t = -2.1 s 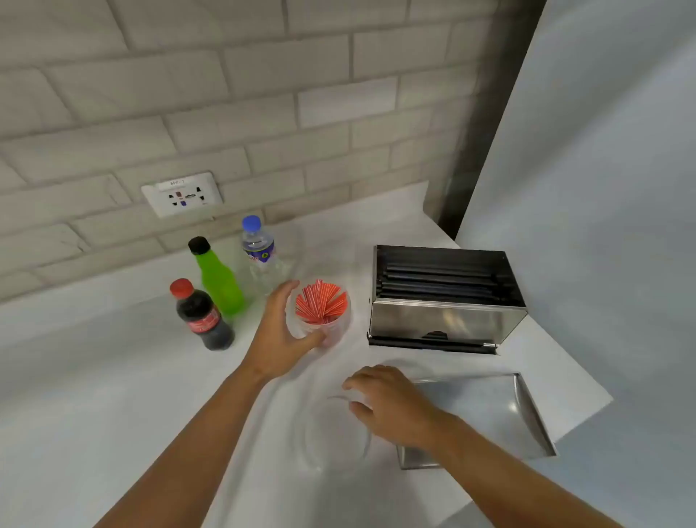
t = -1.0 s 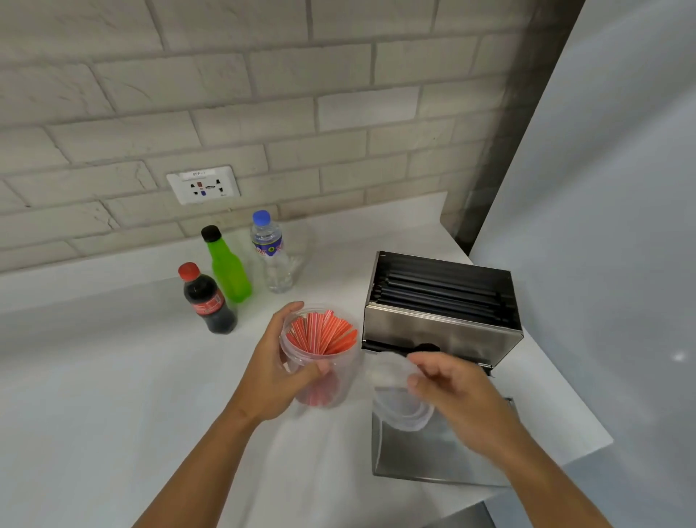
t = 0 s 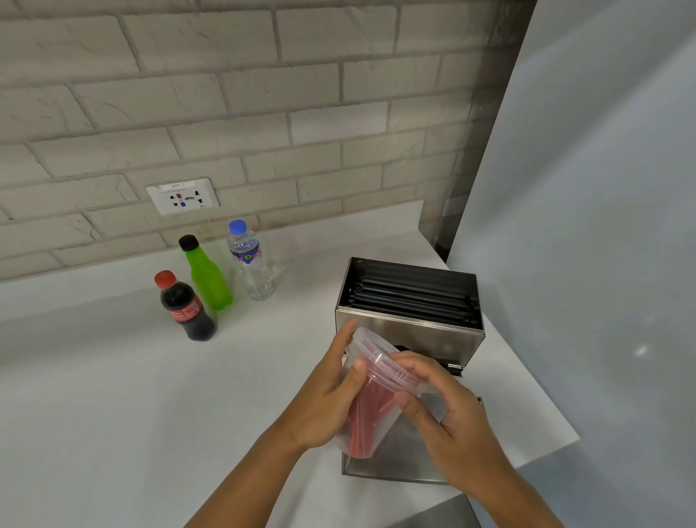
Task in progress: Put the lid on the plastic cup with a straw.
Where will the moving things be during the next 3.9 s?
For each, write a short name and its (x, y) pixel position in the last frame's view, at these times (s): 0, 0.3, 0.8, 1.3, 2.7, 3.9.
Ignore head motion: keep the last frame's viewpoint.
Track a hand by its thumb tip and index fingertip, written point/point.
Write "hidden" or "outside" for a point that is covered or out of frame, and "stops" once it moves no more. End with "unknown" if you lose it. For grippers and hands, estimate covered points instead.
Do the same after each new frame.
clear plastic cup with red straws: (373, 405) (373, 401) (370, 393) (383, 397) (389, 346) (391, 337)
clear round plastic lid: (388, 360) (387, 356) (382, 349) (397, 346) (415, 321) (418, 315)
left hand: (367, 353)/(362, 313) (360, 343)/(368, 314) (361, 336)/(367, 311) (359, 331)/(378, 315) (361, 319)/(378, 325) (364, 306)/(380, 311)
right hand: (400, 386)/(391, 356) (402, 381)/(395, 347) (400, 379)/(391, 347) (413, 364)/(400, 340) (415, 351)/(417, 310) (405, 335)/(407, 270)

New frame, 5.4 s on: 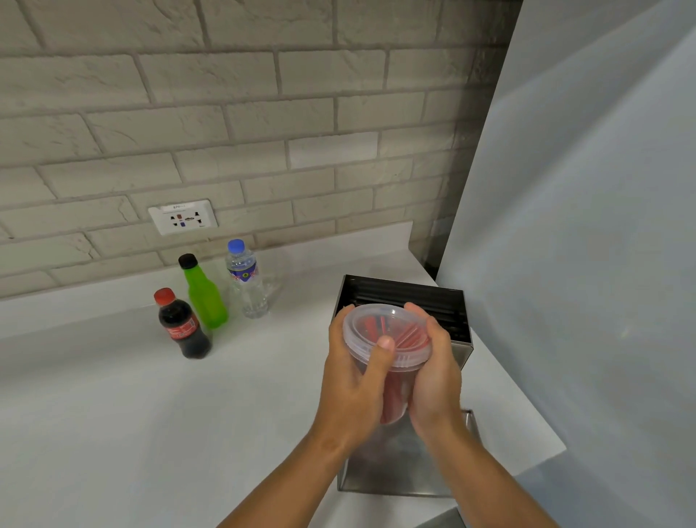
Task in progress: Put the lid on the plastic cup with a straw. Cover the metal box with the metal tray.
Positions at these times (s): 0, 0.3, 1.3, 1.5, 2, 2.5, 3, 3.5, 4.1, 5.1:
clear plastic cup with red straws: (389, 368) (386, 359) (334, 354) (315, 354) (274, 359) (271, 353) stops
clear round plastic lid: (387, 332) (383, 322) (338, 337) (316, 341) (273, 348) stops
shiny metal tray: (402, 455) (402, 455) (402, 455) (402, 455) (402, 455) (402, 455) (402, 455) (413, 449) (410, 428) (416, 317)
left hand: (391, 334)/(368, 302) (370, 317)/(356, 294) (306, 323)/(325, 305) (277, 329)/(296, 312) (243, 340)/(260, 334) (234, 337)/(239, 330) (309, 384)/(313, 378) (372, 434)/(365, 400) (315, 383)/(350, 381) (356, 290)/(339, 316)
right hand: (422, 319)/(398, 305) (422, 317)/(402, 292) (367, 321)/(352, 341) (342, 326)/(328, 341) (295, 355)/(287, 355) (298, 360)/(295, 365) (435, 388)/(431, 375) (467, 439)/(471, 436) (477, 429)/(465, 404) (485, 321)/(479, 331)

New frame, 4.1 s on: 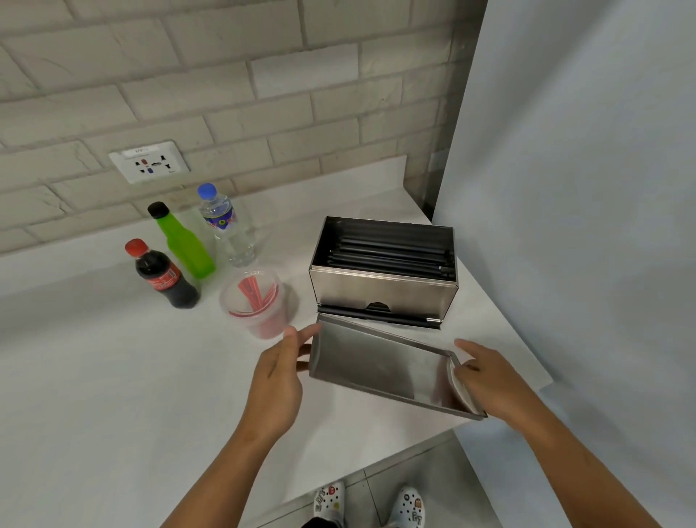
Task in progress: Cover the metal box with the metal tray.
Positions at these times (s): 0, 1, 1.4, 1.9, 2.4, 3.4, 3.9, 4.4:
shiny metal tray: (389, 367) (388, 254) (388, 231) (388, 239) stops
left hand: (286, 328)/(324, 324) (327, 231)/(311, 259) (335, 211)/(319, 249) (341, 219)/(322, 255) (348, 226)/(334, 243) (379, 285)/(396, 261) (390, 282)/(408, 261) (401, 246)/(400, 222)
right hand: (461, 366)/(451, 343) (464, 256)/(459, 268) (451, 212)/(461, 239) (446, 224)/(450, 247) (442, 236)/(445, 251) (434, 287)/(432, 254) (441, 288)/(443, 257) (435, 245)/(438, 223)

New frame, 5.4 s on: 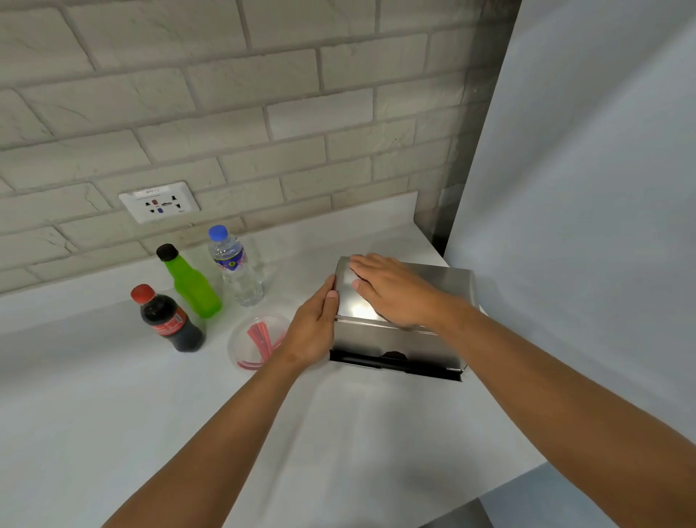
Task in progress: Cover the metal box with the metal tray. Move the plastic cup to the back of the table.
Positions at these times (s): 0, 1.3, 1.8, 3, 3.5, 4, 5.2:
shiny metal tray: (402, 294) (420, 321) (425, 321) (385, 236) (378, 210) stops
metal straw dispenser box: (400, 332) (423, 360) (428, 360) (391, 269) (382, 242) (381, 240) (380, 237)
left hand: (332, 293)/(336, 274) (370, 347)/(360, 319) (407, 360)/(374, 313) (372, 260)/(334, 236) (364, 233)/(327, 212) (363, 231)/(328, 210) (252, 371)/(253, 346)
right hand: (356, 279)/(352, 260) (456, 354)/(474, 290) (460, 358)/(471, 293) (412, 259)/(422, 214) (400, 234)/(409, 192) (399, 230)/(407, 190) (340, 374)/(331, 342)

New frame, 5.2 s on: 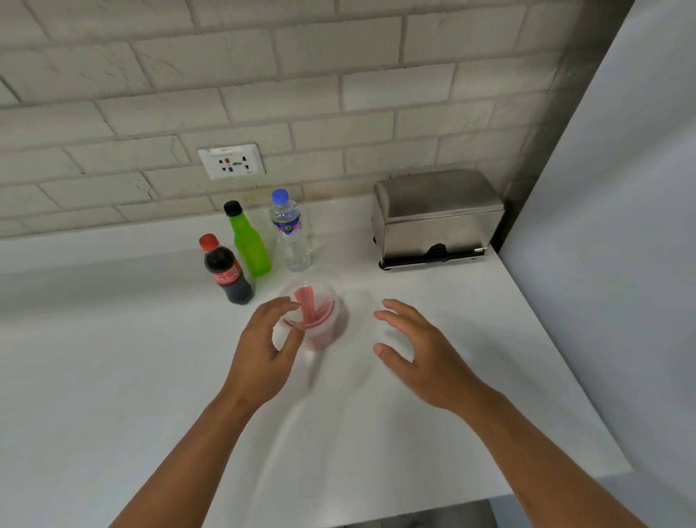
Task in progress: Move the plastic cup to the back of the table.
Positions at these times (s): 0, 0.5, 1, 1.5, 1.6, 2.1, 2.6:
clear plastic cup with red straws: (313, 316) (309, 315) (317, 308) (342, 265) (344, 256) (349, 236) (348, 234)
clear round plastic lid: (309, 303) (306, 302) (315, 297) (342, 253) (344, 244) (349, 224) (348, 220)
left hand: (297, 328)/(301, 305) (288, 323)/(284, 286) (294, 314)/(293, 278) (325, 268)/(314, 243) (326, 258)/(315, 235) (328, 235)/(319, 216) (328, 232)/(320, 213)
right hand: (379, 346)/(375, 315) (316, 336)/(328, 300) (325, 324)/(338, 296) (347, 273)/(355, 253) (349, 264)/(357, 245) (351, 243)/(359, 230) (350, 239)/(358, 226)

